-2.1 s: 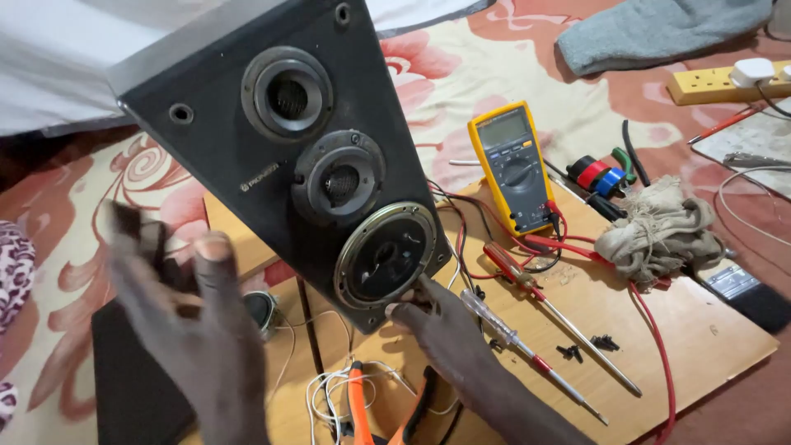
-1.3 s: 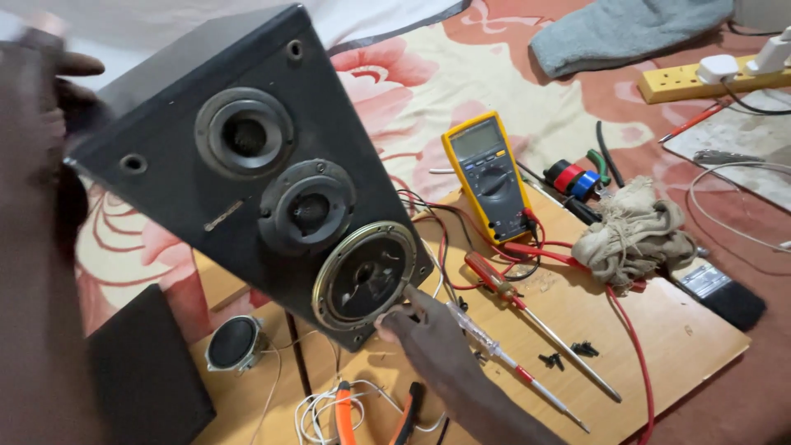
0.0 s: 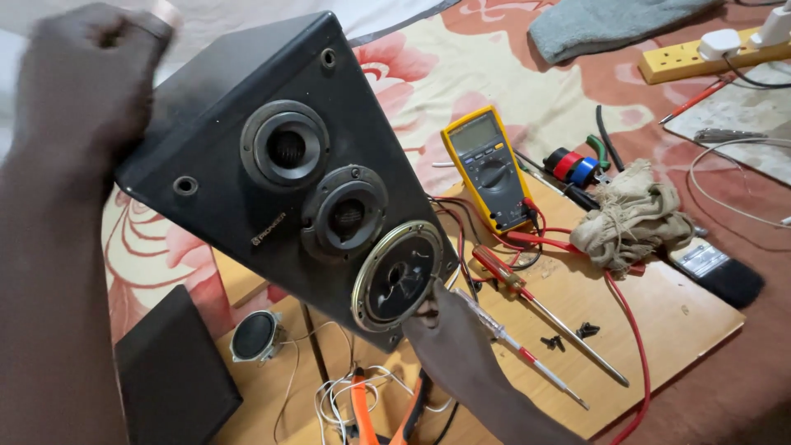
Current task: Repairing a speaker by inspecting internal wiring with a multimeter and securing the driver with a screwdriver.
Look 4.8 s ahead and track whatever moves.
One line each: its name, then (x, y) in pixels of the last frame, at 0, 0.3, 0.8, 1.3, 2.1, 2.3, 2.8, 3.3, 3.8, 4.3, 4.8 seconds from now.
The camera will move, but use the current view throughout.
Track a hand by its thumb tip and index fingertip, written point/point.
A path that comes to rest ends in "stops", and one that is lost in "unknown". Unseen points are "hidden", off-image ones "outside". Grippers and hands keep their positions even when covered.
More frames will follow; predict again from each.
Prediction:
black Pioneer speaker cabinet: (303, 185) (300, 188) (298, 180) (291, 173) (294, 169) (293, 171) stops
large screwdriver with red and amber handle: (535, 304) (535, 304) (535, 304) (535, 304) (499, 267) (497, 267) (604, 232) (577, 226) (565, 252) (535, 248) (532, 245)
left hand: (172, 9)/(139, 80) (49, 29)/(174, 98) (386, 197)/(351, 35) (403, 319)/(311, 315) (412, 307)/(310, 305) (416, 305)/(310, 305) (413, 302)/(317, 305) (414, 299)/(313, 306) (412, 300)/(317, 309) stops
right hand: (401, 310)/(404, 301) (408, 309)/(408, 301) (410, 304)/(413, 302) (436, 307)/(418, 300) (493, 266)/(508, 238) (496, 279)/(509, 266) (613, 184)/(609, 198) (628, 221)/(623, 218) (612, 278)/(632, 264) (574, 275)/(589, 257) (576, 251)/(576, 254)

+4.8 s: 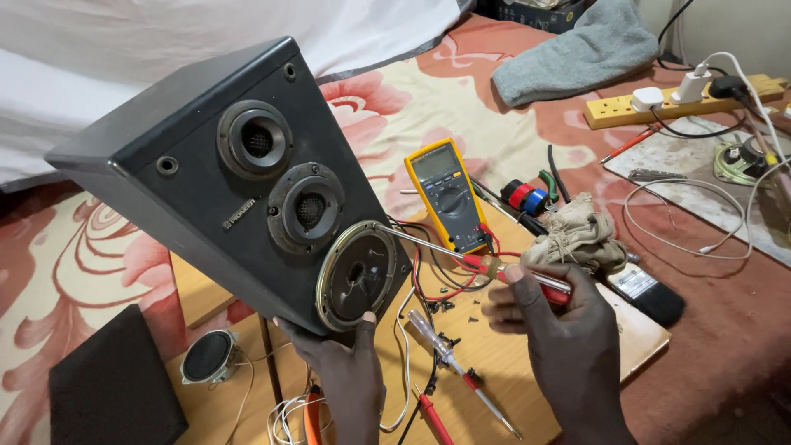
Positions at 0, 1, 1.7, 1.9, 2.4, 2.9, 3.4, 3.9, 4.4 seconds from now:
large screwdriver with red and amber handle: (480, 263) (470, 252) (470, 248) (471, 248) (469, 243) stops
right hand: (516, 268)/(518, 273) (545, 245)/(525, 229) (536, 239)/(522, 219) (532, 264)/(532, 234) (539, 235)/(519, 221) (532, 228)/(520, 214) (532, 244)/(526, 218) (534, 229)/(517, 216) (523, 233)/(516, 227)

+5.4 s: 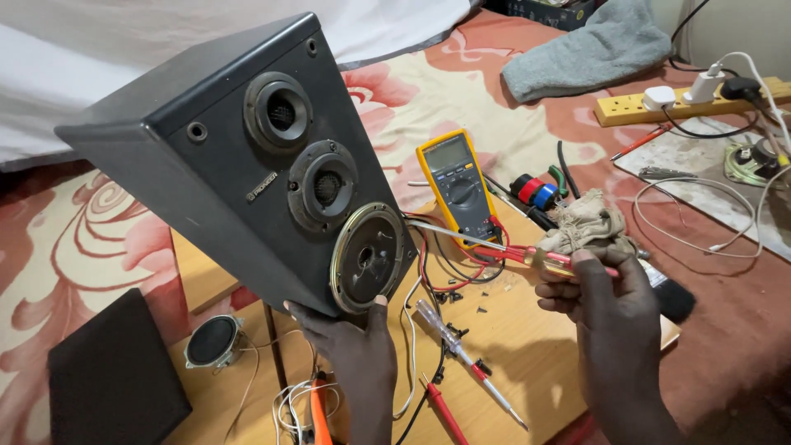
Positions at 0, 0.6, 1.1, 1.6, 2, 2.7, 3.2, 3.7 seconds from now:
large screwdriver with red and amber handle: (513, 252) (528, 282) (512, 282) (528, 286) stops
clear tester screwdriver with red band: (467, 361) (467, 361) (467, 361) (467, 361) (467, 361) (467, 361) (446, 303) (476, 276)
left hand: (380, 299)/(288, 308) (380, 301)/(282, 311) (370, 297)/(281, 309) (369, 308)/(289, 307) (350, 313)/(333, 286) (375, 294)/(281, 304) (354, 284)/(283, 301) (340, 287)/(265, 282)
right hand: (582, 257)/(578, 261) (560, 304)/(559, 296) (496, 280)/(495, 275) (336, 281)/(347, 278) (338, 288)/(345, 283) (427, 297)/(442, 310) (430, 304)/(446, 313) (487, 220)/(490, 232)

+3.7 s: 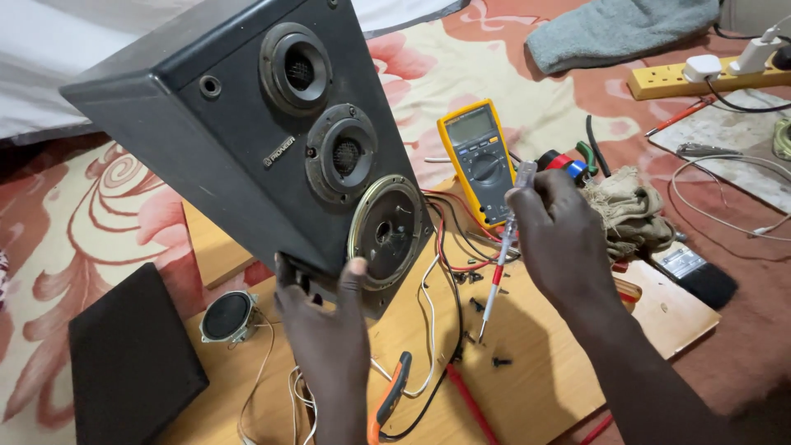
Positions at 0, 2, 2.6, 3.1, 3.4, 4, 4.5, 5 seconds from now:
black Pioneer speaker cabinet: (272, 138) (281, 143) (296, 137) (279, 139) (277, 147) (275, 156) (277, 160) (273, 155)
clear tester screwdriver with red band: (503, 253) (480, 318) stops
orange and grey combination pliers: hidden hidden (390, 335) (391, 335) (395, 342) (383, 335) (378, 338) (373, 331)
left hand: (358, 262)/(279, 256) (183, 49)/(176, 56) (245, 15)/(211, 32) (346, 5)/(260, 19) (325, 20)/(271, 12) (312, 17)/outside (314, 32)/outside (292, 14)/outside

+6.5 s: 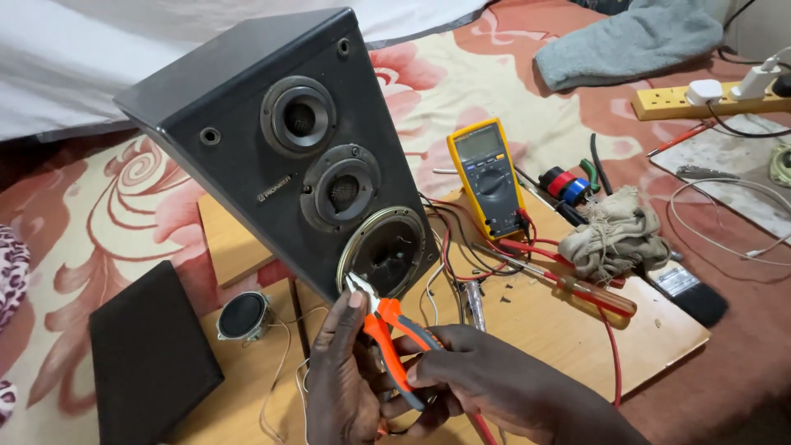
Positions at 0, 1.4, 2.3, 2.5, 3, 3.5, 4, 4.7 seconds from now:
orange and grey combination pliers: (386, 321) (382, 317) (388, 318) (386, 320) (381, 320) (381, 320) (377, 317) (410, 303)
left hand: (358, 292)/(368, 292) (349, 293)/(387, 291) (357, 296)/(382, 277) (353, 296)/(382, 277) (351, 288)/(392, 276) (352, 294)/(394, 273) (349, 289)/(390, 273) (380, 291)/(396, 281)
right hand: (410, 371)/(391, 376) (408, 322)/(362, 351) (406, 311)/(384, 341) (396, 343)/(380, 359) (399, 325)/(368, 344) (389, 325)/(362, 353) (399, 317)/(366, 340) (408, 319)/(435, 329)

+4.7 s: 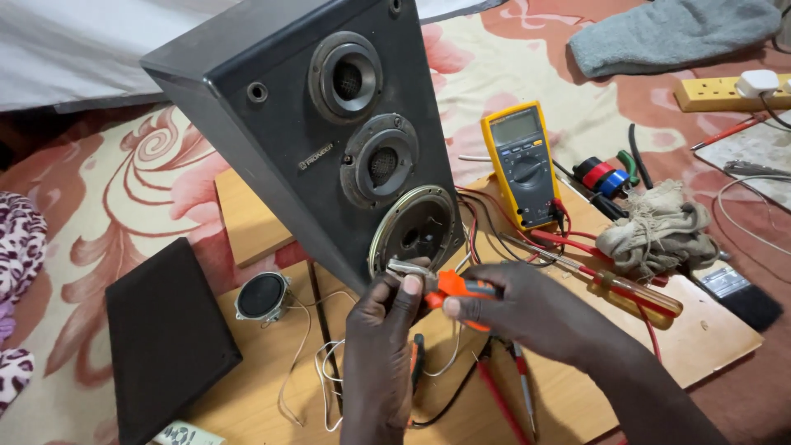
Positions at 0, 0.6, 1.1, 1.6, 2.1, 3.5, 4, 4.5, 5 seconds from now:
orange and grey combination pliers: (445, 289) (450, 256) (438, 250) (429, 238) (432, 242) (432, 228) (429, 229) (430, 244) (431, 242)
left hand: (414, 275)/(429, 265) (438, 268)/(437, 260) (426, 258)/(423, 253) (425, 250)/(417, 246) (425, 251)/(415, 243) (421, 246)/(419, 233) (416, 245)/(418, 227) (413, 253)/(419, 243) (413, 255)/(421, 246)
right hand: (441, 306)/(469, 317) (456, 263)/(471, 242) (469, 247)/(452, 229) (454, 244)/(440, 202) (481, 228)/(448, 201) (474, 220)/(435, 189) (471, 224)/(440, 191) (450, 248)/(449, 217) (462, 248)/(450, 213)

